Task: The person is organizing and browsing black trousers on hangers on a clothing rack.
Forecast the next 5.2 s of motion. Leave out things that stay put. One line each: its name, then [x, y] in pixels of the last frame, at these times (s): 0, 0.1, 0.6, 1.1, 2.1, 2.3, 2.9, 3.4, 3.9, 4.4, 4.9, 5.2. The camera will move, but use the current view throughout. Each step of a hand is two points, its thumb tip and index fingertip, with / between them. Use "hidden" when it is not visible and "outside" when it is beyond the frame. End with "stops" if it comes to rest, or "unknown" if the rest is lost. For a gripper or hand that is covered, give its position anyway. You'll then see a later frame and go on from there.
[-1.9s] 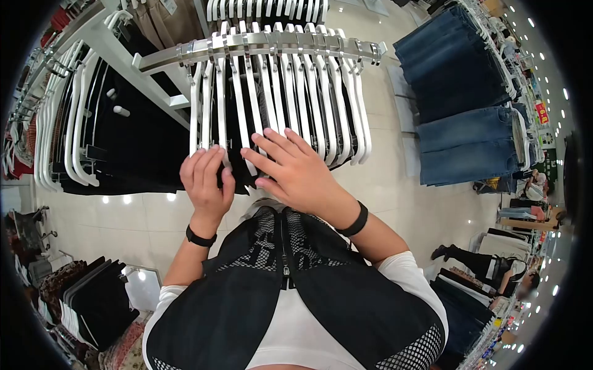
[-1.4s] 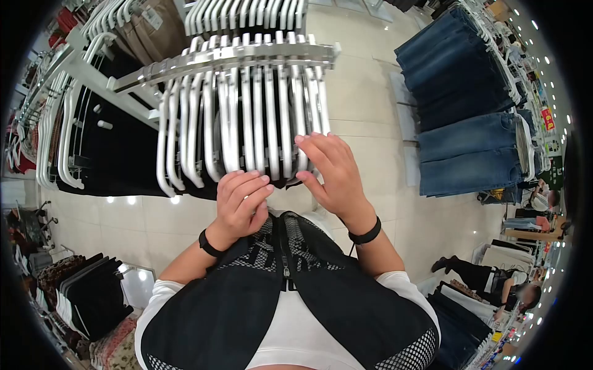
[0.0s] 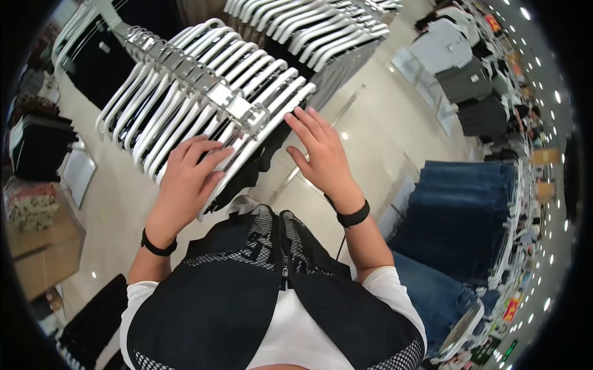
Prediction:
black shorts on white hanger: [259, 155] [259, 155] [268, 139] [279, 149] [290, 157] [289, 175] [301, 168] [282, 194] [262, 220] [256, 218] [272, 212] [303, 196]
grey trousers on white hanger: hidden hidden hidden [242, 154] [242, 154] [242, 154] [242, 154] [242, 154] [242, 154] [242, 155] [257, 143] [299, 150]
left hand: [218, 173]/[230, 152] [215, 170]/[229, 149] [219, 154]/[217, 127] [220, 161]/[205, 154] [256, 199]/[227, 199] [255, 205]/[249, 201] [263, 229]/[259, 215] [240, 239]/[231, 233] [270, 232]/[250, 236] [253, 231]/[239, 238] [268, 226]/[254, 234] [289, 209]/[280, 221]
right hand: [293, 146]/[290, 118] [285, 135]/[280, 109] [287, 119]/[289, 104] [294, 121]/[298, 105] [330, 111]/[337, 91] [344, 130]/[349, 111] [340, 110]/[347, 92] [324, 137]/[328, 115] [298, 189]/[301, 172] [269, 115]/[265, 100] [302, 93]/[306, 85] [349, 109]/[355, 107]

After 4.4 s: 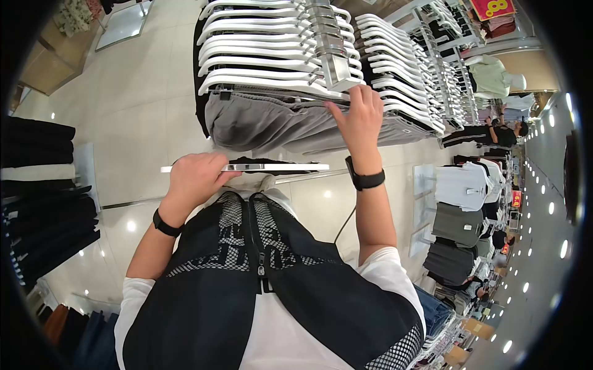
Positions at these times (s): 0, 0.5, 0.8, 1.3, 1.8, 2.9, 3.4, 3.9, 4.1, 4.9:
black shorts on white hanger: [250, 166] [265, 174] [298, 183] [288, 171] [310, 161] [259, 140] [259, 165] [284, 176] [282, 175] [332, 162]
grey trousers on white hanger: [273, 118] [293, 121] [316, 156] [355, 134] [364, 145] [360, 134] [354, 164] [361, 167] [365, 157] [346, 129]
left hand: [237, 175]/[220, 169] [252, 183]/[236, 178] [281, 184]/[268, 185] [241, 195]/[229, 204] [281, 189]/[273, 192] [203, 156]/[203, 161] [202, 147]/[192, 153] [223, 118]/[212, 135] [223, 118]/[220, 139] [311, 181]/[302, 178]
right hand: [333, 103]/[344, 89] [367, 111]/[376, 108] [383, 154]/[388, 156] [408, 140]/[413, 142] [405, 148]/[407, 149] [422, 132]/[418, 147] [428, 167]/[423, 184] [430, 170]/[423, 185] [427, 155]/[419, 167] [373, 114]/[380, 110]

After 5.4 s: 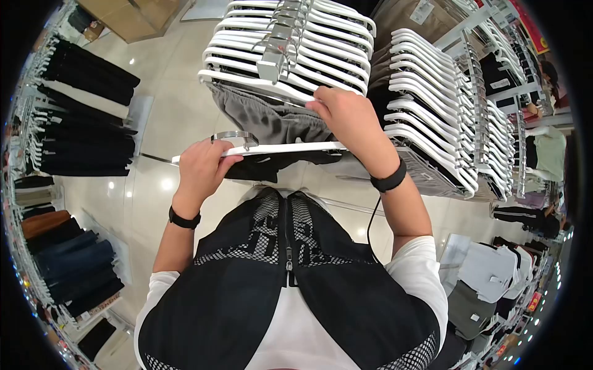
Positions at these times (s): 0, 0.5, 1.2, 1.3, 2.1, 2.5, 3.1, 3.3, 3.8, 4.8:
black shorts on white hanger: [269, 159] [282, 132] [260, 104] [269, 108] stops
grey trousers on white hanger: [269, 111] [268, 99] hidden hidden hidden hidden hidden hidden hidden hidden
black shorts on white hanger: hidden hidden hidden hidden hidden hidden [327, 78] [322, 78] [326, 72] [384, 153]
left hand: [240, 157]/[229, 151] [254, 119]/[244, 107] [230, 82]/[237, 57] [230, 83]/[236, 57] [230, 88]/[229, 65] [348, 131]/[358, 105] [352, 130]/[349, 103] [349, 129]/[348, 105] [347, 129]/[347, 108] [338, 127]/[346, 112]
right hand: [311, 106]/[324, 103] [331, 141]/[337, 120] [312, 107]/[326, 81] [312, 105]/[327, 79] [347, 95]/[358, 76] [356, 104]/[355, 90] [353, 100]/[359, 84] [345, 96]/[351, 90] [345, 84]/[354, 86] [425, 190]/[429, 189]

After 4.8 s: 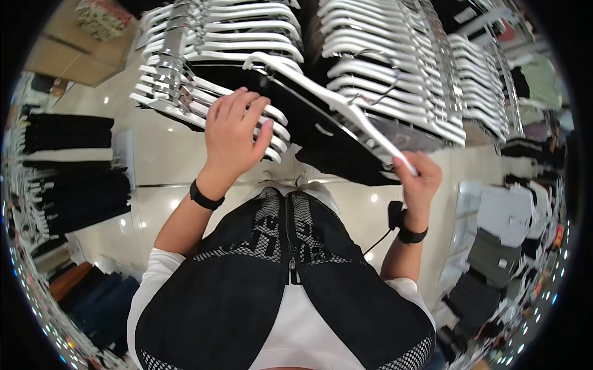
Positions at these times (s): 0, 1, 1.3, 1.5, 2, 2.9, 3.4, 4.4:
black shorts on white hanger: [329, 129] [409, 217] [404, 218] [395, 220] [365, 221] [303, 221] [275, 228] [352, 202]
grey trousers on white hanger: [408, 137] [408, 137] [408, 137] [408, 137] [391, 144] [383, 179] [362, 170] [416, 170]
left hand: [265, 120]/[267, 101] [389, 205]/[383, 194] [388, 213]/[376, 207] [370, 220]/[356, 218] [338, 227]/[323, 228] [252, 221]/[233, 214] [237, 213]/[218, 207] [326, 207]/[298, 199]
right hand: [392, 158]/[398, 155] [435, 226]/[439, 221] [463, 183]/[459, 176] [452, 156]/[461, 146] [453, 142]/[463, 139] [445, 187]/[450, 182] [443, 201]/[450, 199] [478, 176]/[484, 170]

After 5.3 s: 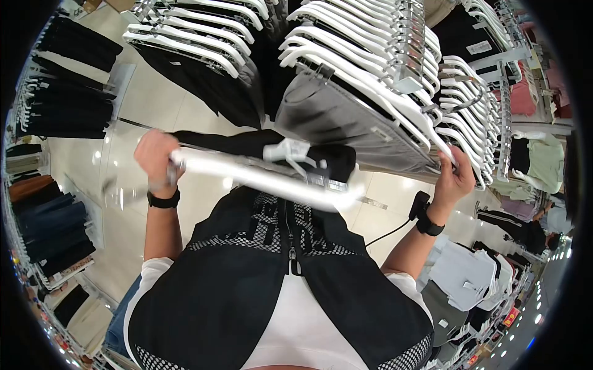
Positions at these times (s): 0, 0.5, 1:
black shorts on white hanger: [264, 162] [195, 140] [197, 130]
grey trousers on white hanger: [357, 125] [342, 130] [328, 181]
left hand: [185, 143]/[176, 146] [129, 121]/[130, 113] [138, 97]/[141, 93]
right hand: [440, 150]/[450, 147] [440, 177]/[445, 176] [436, 207]/[428, 221]

